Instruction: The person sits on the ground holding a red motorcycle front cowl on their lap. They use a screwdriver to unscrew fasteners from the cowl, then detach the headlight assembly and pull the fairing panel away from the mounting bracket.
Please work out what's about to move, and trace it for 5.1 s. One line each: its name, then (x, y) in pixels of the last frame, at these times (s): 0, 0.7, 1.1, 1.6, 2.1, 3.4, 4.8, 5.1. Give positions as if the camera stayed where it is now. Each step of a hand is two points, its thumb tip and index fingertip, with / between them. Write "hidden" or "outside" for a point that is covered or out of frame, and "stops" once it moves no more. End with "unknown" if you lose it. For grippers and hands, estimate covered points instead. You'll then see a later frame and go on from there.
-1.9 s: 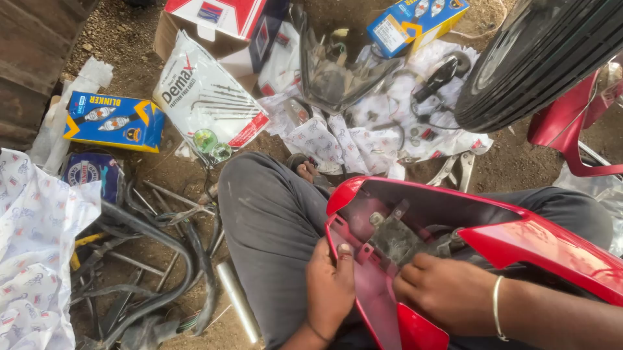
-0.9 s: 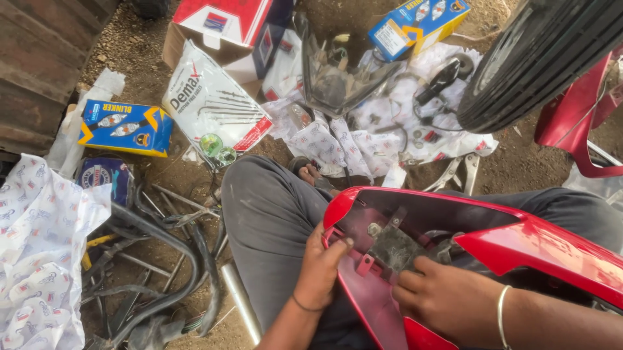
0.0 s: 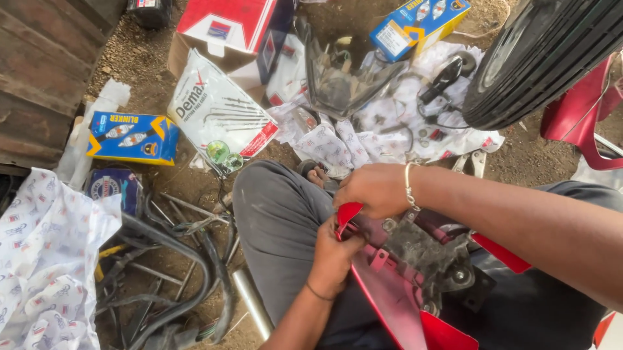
red motorcycle cowl with metal bracket: (450, 272) (448, 269) (440, 267) (436, 264) (433, 259) (428, 257) (430, 254) (431, 253)
left hand: (364, 237)/(364, 223) (359, 263)/(355, 263) (358, 256)/(352, 256) (353, 242)/(338, 225) (351, 223)/(356, 222) (325, 212)/(353, 215) (323, 216)/(349, 213) (326, 217)/(346, 211)
right hand: (359, 211)/(339, 211) (360, 211)/(337, 212) (355, 211)/(336, 213) (350, 212)/(331, 215) (345, 207)/(345, 202) (344, 198)/(339, 190) (345, 195)/(343, 188) (338, 193)/(340, 186)

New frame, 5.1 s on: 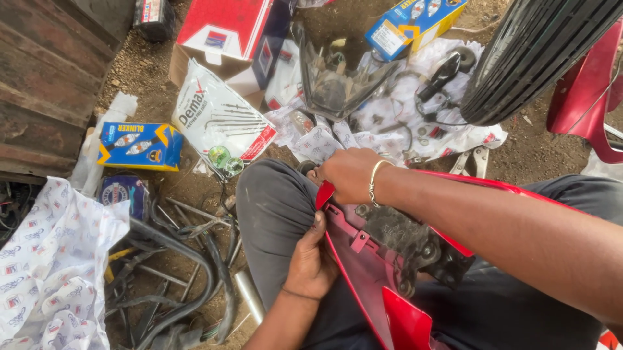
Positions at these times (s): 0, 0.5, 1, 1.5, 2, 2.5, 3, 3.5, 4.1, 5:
red motorcycle cowl with metal bracket: (424, 246) (424, 247) (426, 255) (430, 252) (421, 254) (424, 248) (410, 248) stops
left hand: (319, 214)/(339, 208) (329, 214)/(343, 211) (344, 222)/(348, 221) (349, 218)/(358, 217) (348, 229)/(355, 221) (336, 223)/(341, 223) (339, 215)/(347, 213) (341, 219)/(345, 215) (338, 233)/(327, 209) (329, 230)/(318, 231)
right hand: (330, 189)/(332, 183) (338, 191)/(337, 185) (346, 194)/(319, 174) (352, 213)/(347, 184) (347, 204)/(348, 194) (342, 205)/(319, 172) (337, 202)/(338, 190) (338, 200)/(339, 187) (340, 199)/(336, 191) (345, 223)/(319, 208)

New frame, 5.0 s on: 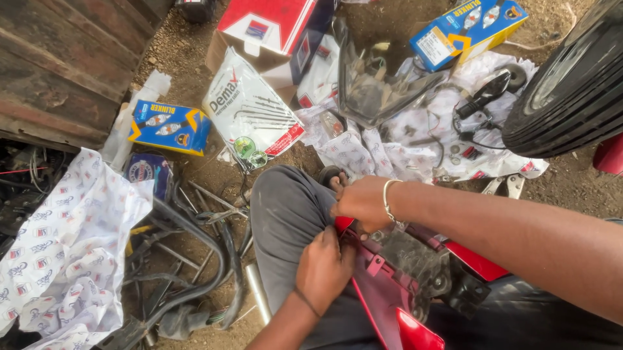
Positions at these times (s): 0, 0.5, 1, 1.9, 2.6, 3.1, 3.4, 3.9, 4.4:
red motorcycle cowl with metal bracket: (435, 272) (433, 272) (433, 278) (452, 264) (442, 266) (448, 272) (449, 275) (460, 274) (446, 268)
left hand: (349, 241)/(337, 240) (350, 235)/(341, 232) (349, 239)/(336, 229) (358, 227)/(341, 234) (376, 191)/(370, 196) (378, 187)/(385, 202) (381, 206)/(380, 218) (381, 198)/(379, 208) (374, 195)/(372, 204)
right hand: (366, 236)/(340, 216) (367, 235)/(349, 214) (366, 238)/(350, 213) (502, 349)/(488, 334) (444, 289)/(431, 289) (441, 296)/(431, 288) (448, 344)/(438, 328) (424, 324)/(405, 317) (413, 320)/(403, 302)

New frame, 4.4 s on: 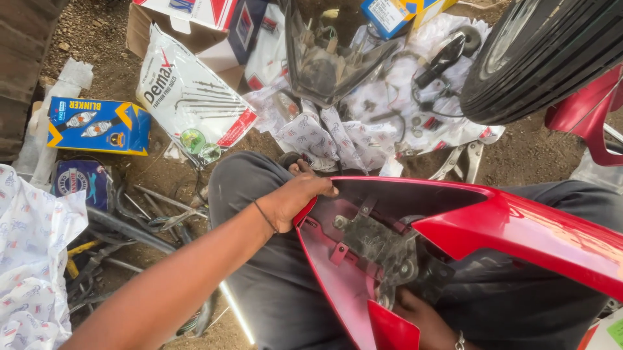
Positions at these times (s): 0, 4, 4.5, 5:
red motorcycle cowl with metal bracket: (414, 251) hidden outside outside
left hand: (333, 188)/(332, 198) outside outside unknown

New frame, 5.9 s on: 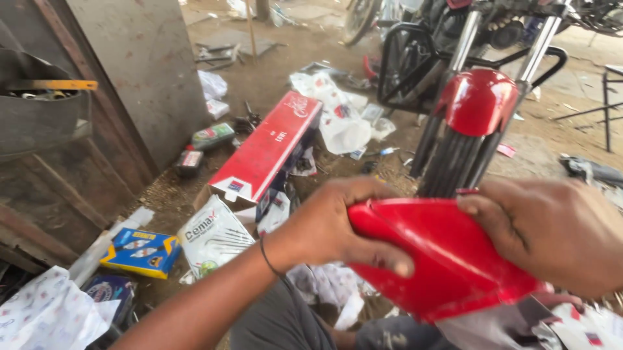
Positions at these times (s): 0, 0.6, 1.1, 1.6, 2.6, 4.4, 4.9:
red motorcycle cowl with metal bracket: (453, 258) (450, 285) (461, 289) outside outside (405, 285) (409, 324)
left hand: (402, 272)/(401, 214) (411, 302)/(384, 277) (389, 330)/(371, 293) outside outside (346, 324)/(351, 306) unknown
right hand: (468, 205)/(476, 205) (462, 237)/(479, 235) (453, 294)/(499, 275) outside outside (349, 224)/(342, 219) (336, 234)/(333, 233)

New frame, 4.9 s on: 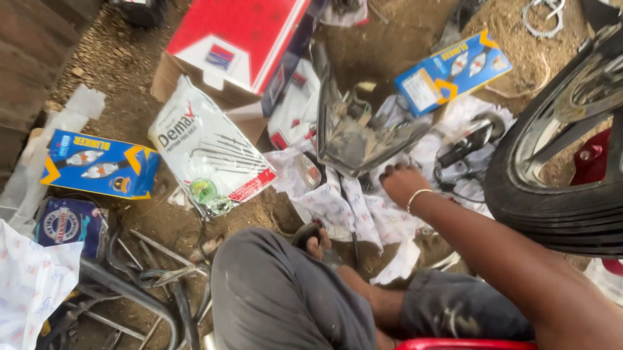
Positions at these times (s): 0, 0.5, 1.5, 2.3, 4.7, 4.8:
right hand: (392, 187)/(388, 182) (386, 212)/(382, 202) outside outside unknown

